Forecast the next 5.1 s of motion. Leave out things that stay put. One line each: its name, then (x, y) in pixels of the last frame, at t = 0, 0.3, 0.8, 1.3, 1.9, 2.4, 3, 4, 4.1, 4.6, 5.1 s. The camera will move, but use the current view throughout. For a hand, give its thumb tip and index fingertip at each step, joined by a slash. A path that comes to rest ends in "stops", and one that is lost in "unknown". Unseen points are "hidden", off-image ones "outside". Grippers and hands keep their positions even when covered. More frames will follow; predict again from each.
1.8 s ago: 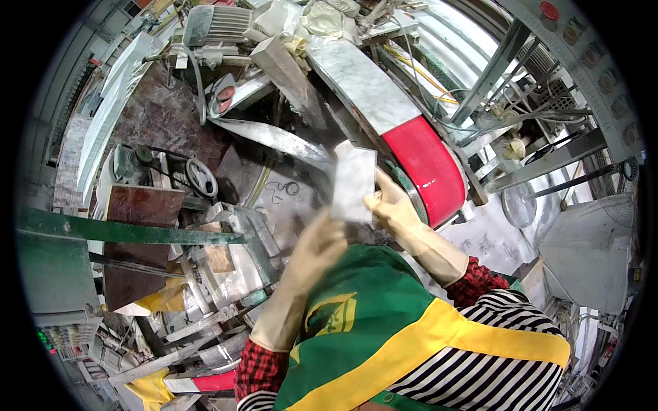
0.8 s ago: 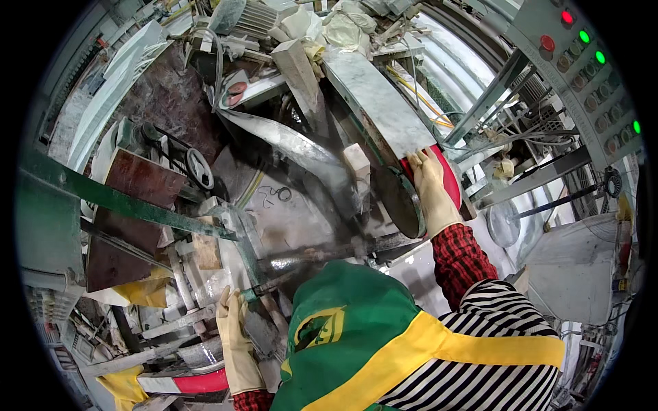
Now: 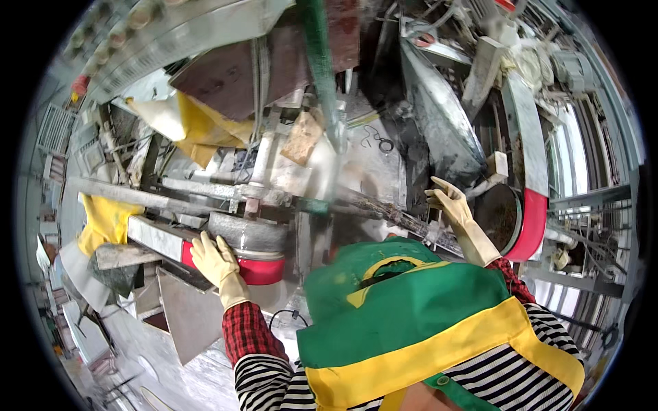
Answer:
small white marble tile: (169, 246) (169, 246) (174, 243) (177, 246) (253, 223) (506, 165) (542, 191) (544, 185) hidden hidden hidden
left hand: (219, 238)/(203, 232) (222, 237)/(209, 233) (193, 235)/(168, 245) (194, 237)/(175, 248) (265, 253)/(235, 237) (411, 221)/(409, 186) (357, 208)/(353, 190) (214, 238)/(199, 232) (215, 237)/(202, 233) (220, 236)/(208, 235) (224, 239)/(212, 238)
right hand: (436, 189)/(432, 179) (410, 188)/(406, 175) (414, 191)/(410, 177) (426, 213)/(424, 201) (383, 207)/(376, 196) (483, 181)/(491, 167) (526, 195)/(531, 197) (390, 145)/(388, 124) (368, 97)/(371, 70) (341, 9)/outside (342, 12)/outside

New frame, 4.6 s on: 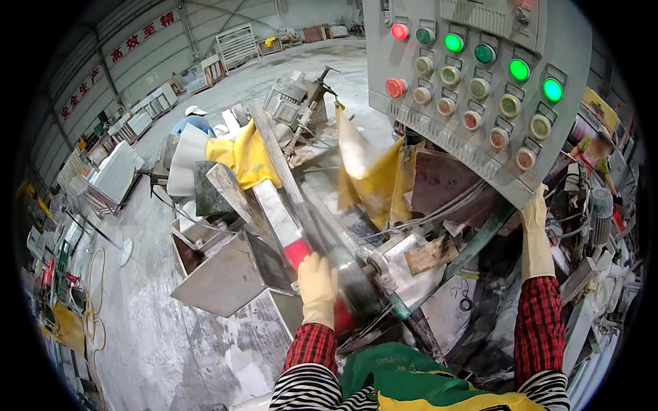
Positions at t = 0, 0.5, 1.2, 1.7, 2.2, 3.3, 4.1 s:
small white marble tile: (288, 232) (288, 232) (288, 232) (288, 232) (290, 236) (432, 289) (541, 398)
left hand: (335, 271)/(325, 261) (336, 275)/(327, 267) (339, 279)/(331, 272) (322, 258)/(306, 247) (313, 245)/(292, 235) (421, 316)/(425, 287) (329, 269)/(326, 252)
right hand: (522, 188)/(529, 178) (521, 190)/(528, 178) (517, 188)/(528, 177) (518, 187)/(528, 177) (519, 190)/(529, 180) (433, 314)/(434, 299) (533, 397)/(540, 401)

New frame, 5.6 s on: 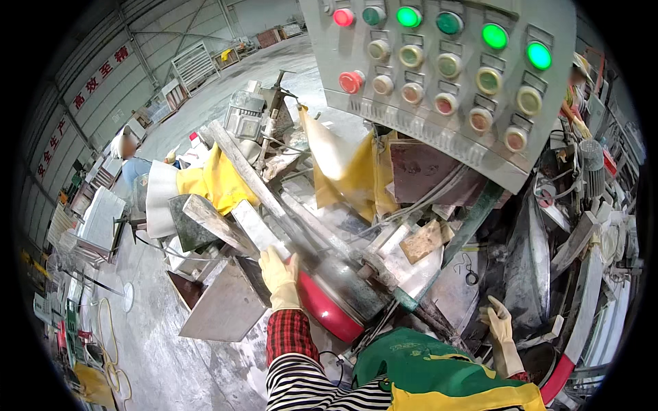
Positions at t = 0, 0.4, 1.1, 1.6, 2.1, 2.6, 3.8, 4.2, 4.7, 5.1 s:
small white marble tile: (272, 247) (272, 247) (272, 247) (272, 247) (280, 253) (332, 300) (568, 358) (563, 355) (569, 344) hidden
left hand: (296, 256)/(272, 246) (297, 253)/(276, 244) (303, 260)/(278, 245) (304, 261)/(280, 248) (303, 261)/(281, 252) (345, 313)/(324, 294) (312, 283)/(310, 272) (318, 285)/(313, 276) (319, 267)/(306, 259) (331, 268)/(319, 261)
right hand: (490, 310)/(491, 298) (487, 322)/(488, 311) (479, 332)/(479, 321) (475, 338)/(475, 329) (475, 341)/(474, 332) (462, 336)/(460, 328) (563, 357)/(567, 366) (558, 365)/(560, 369) (552, 339)/(556, 334) (498, 337)/(498, 330)

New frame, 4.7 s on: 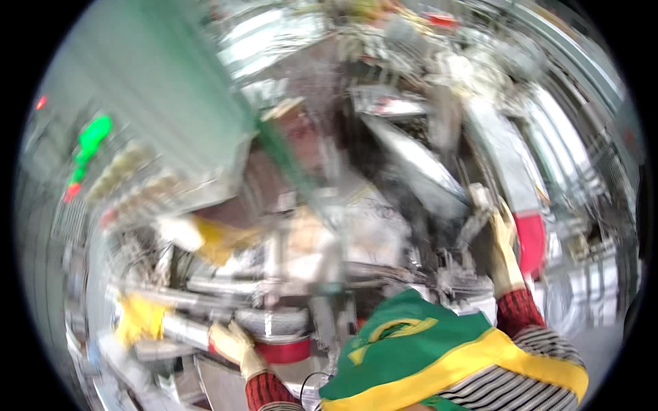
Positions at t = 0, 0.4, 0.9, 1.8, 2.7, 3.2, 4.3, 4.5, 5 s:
small white marble tile: (198, 336) (198, 336) (198, 336) (198, 336) (198, 336) (198, 336) (254, 339) (299, 301) (450, 210)
left hand: (233, 319)/(221, 319) (244, 312)/(233, 312) (244, 316)/(236, 318) (248, 315)/(244, 317) (255, 318)/(249, 318) (259, 318)/(249, 319) (287, 332)/(263, 323) (324, 303)/(301, 287) (349, 287)/(344, 270)
right hand: (499, 211)/(502, 202) (450, 242)/(446, 236) (395, 262)/(390, 253) (422, 268)/(417, 266) (407, 283)/(403, 277) (406, 286)/(402, 279) (378, 290)/(373, 283) (332, 296)/(325, 282) (442, 222)/(447, 201)

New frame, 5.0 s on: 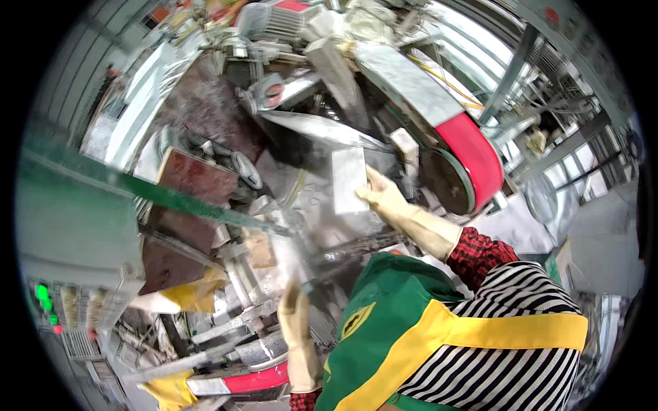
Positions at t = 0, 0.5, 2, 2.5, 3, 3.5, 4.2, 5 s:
small white marble tile: (350, 181) (449, 128) (453, 124) (445, 119) hidden hidden hidden hidden
left hand: (306, 293)/(294, 280) (246, 330)/(241, 327) (252, 355)/(239, 361) (237, 374)/(228, 378) (247, 368)/(243, 372) (248, 366)/(244, 370) (254, 362)/(247, 366) (258, 361)/(250, 366)
right hand: (356, 191)/(354, 167) (441, 139)/(448, 123) (451, 140)/(458, 128) (401, 172)/(397, 156) (367, 231)/(369, 229) (350, 250)/(345, 245) (364, 255)/(367, 254) (365, 257)/(360, 252)

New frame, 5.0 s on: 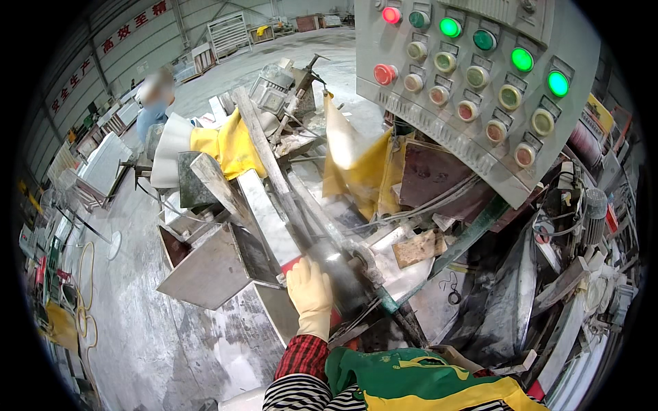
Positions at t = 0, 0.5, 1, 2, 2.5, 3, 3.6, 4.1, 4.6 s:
small white marble tile: (287, 252) (287, 252) (287, 252) (298, 246) (443, 300) (517, 334) (540, 396) (549, 384) hidden
left hand: (326, 275)/(316, 264) (326, 280)/(318, 269) (330, 285)/(321, 271) (309, 262)/(290, 249) (389, 317)/(384, 287) (346, 273)/(342, 256) (305, 271)/(306, 256) (311, 276)/(314, 266) (330, 289)/(318, 270)
right hand: (430, 354)/(430, 348) (432, 355)/(429, 351) (431, 355)/(430, 351) (433, 363)/(430, 358) (421, 328)/(417, 318) (501, 340)/(512, 331) (528, 392)/(532, 395) (534, 384)/(536, 388) (537, 392)/(535, 388)

